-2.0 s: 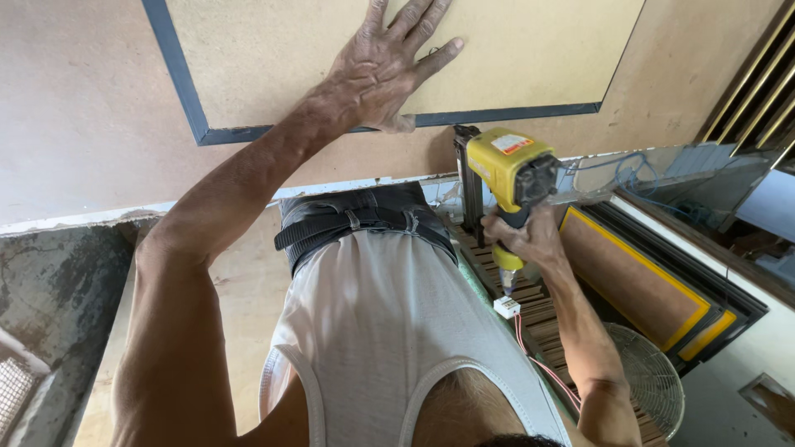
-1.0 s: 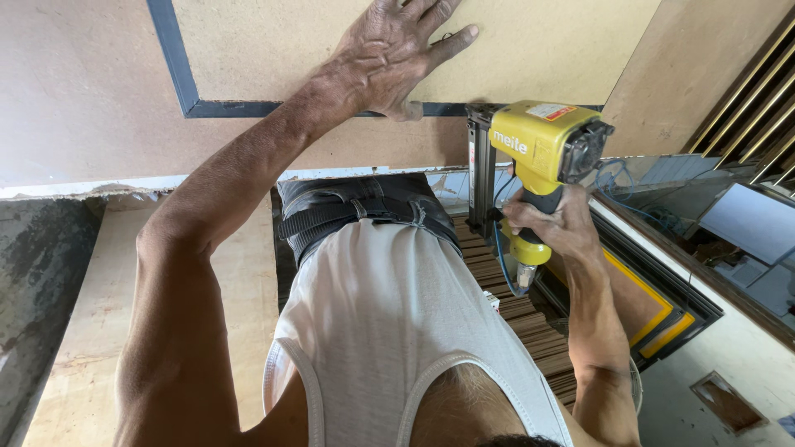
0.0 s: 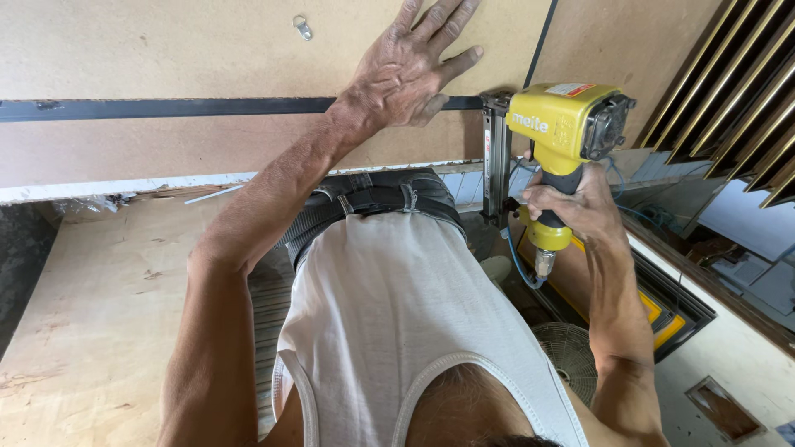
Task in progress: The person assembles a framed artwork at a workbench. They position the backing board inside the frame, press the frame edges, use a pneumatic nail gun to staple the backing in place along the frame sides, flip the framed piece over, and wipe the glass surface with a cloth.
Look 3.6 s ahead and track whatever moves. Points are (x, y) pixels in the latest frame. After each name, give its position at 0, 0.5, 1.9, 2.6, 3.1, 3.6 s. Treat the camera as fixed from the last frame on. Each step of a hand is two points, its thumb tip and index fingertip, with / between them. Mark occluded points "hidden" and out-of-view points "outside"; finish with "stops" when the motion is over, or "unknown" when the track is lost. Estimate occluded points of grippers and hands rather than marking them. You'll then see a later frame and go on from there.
yellow pneumatic nail gun: (551, 155) (588, 142) hidden (599, 50) stops
gold-trimmed framed calligraphy artwork: (267, 35) (267, 35) (374, 52) outside outside outside
left hand: (439, 102)/(473, 52) (440, 99)/(472, 49) (105, 110)/(160, 87) outside (525, 10)/(524, 3) (457, 61)/(457, 55)
right hand: (526, 196)/(526, 158) (555, 177)/(561, 142) (635, 215)/(636, 206) (763, 304)/(783, 272) outside outside

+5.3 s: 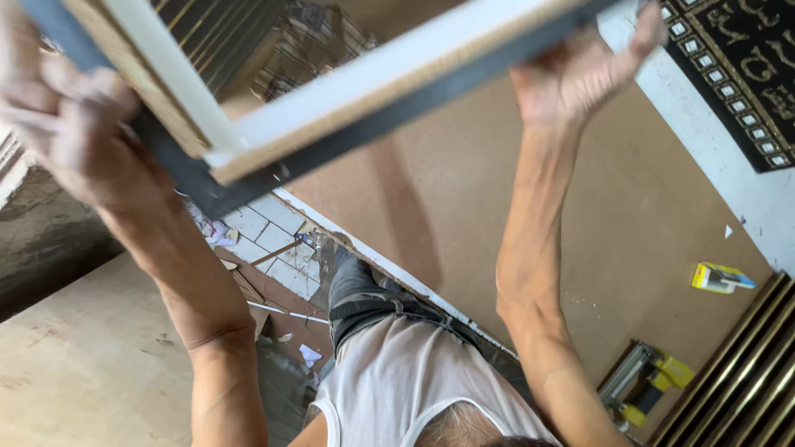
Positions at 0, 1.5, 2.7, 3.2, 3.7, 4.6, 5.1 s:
dark picture frame with glass and white mat: (298, 43) (546, 252) stops
checked cloth: (311, 56) (541, 294) (417, 206) (403, 224) (559, 279) (530, 326) (487, 233)
left hand: (133, 93)/(69, 22) (495, 222)/(497, 213) unknown
right hand: (611, 14)/outside (575, 301)/(570, 292) (422, 220)/(434, 188) (421, 238)/(407, 231) (531, 271)/(553, 247) (525, 313)/(558, 317) (496, 256)/(520, 215)

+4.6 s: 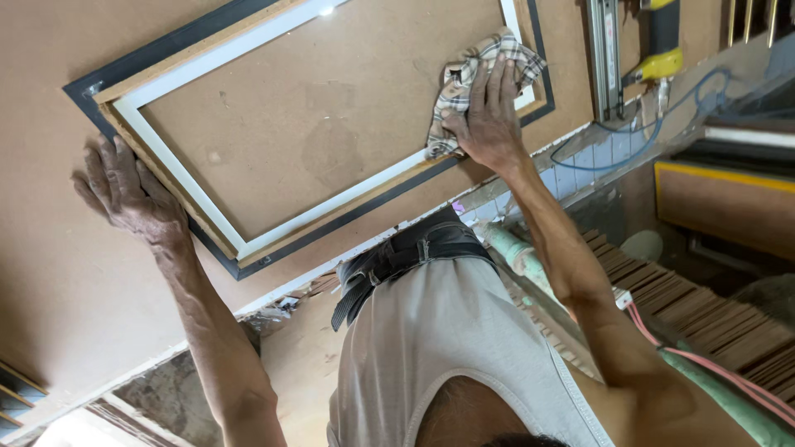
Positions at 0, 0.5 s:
checked cloth: (482, 89) (338, 76)
right hand: (443, 114)/(484, 61) (345, 126)/(315, 48)

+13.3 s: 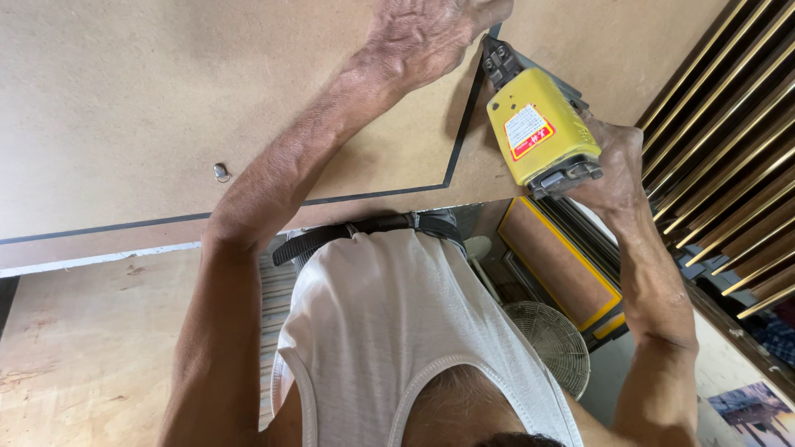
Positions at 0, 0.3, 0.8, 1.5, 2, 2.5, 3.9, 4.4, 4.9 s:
yellow pneumatic nail gun: (542, 127) (560, 127) (555, 56) (408, 25) (380, 13) outside outside outside outside
left hand: (458, 20)/(498, 5) outside outside outside outside outside outside outside outside
right hand: (537, 161)/(559, 116) (536, 175)/(548, 137) (535, 86)/(541, 37) (376, 102)/(376, 42) (352, 94)/(355, 36) (128, 84)/(108, 5) outside outside outside

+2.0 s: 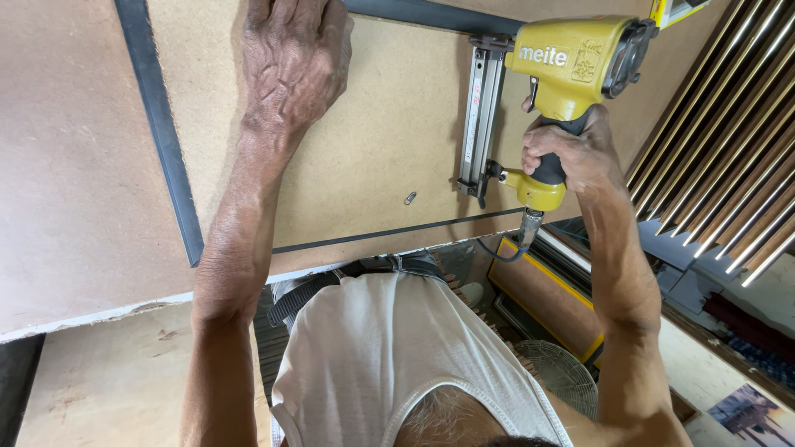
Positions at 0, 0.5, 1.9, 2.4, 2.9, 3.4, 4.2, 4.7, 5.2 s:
yellow pneumatic nail gun: (556, 97) (456, 78) (295, 74) (279, 80) (312, 111) (308, 201) (388, 251) (396, 242) (467, 267)
left hand: (328, 31)/(328, 13) (286, 72)/outside (267, 128)/(205, 75) (262, 127)/(197, 73) (264, 126)/(194, 72) (252, 217)/(217, 199) (275, 242)/(252, 214) (265, 234)/(251, 205) (366, 235)/(388, 181)
right hand: (530, 142)/(530, 109) (439, 136)/(432, 94) (316, 152)/(289, 98) (300, 153)/(278, 98) (331, 180)/(311, 126) (331, 251)/(302, 201) (396, 292)/(380, 258) (405, 286)/(393, 258) (458, 300)/(457, 286)

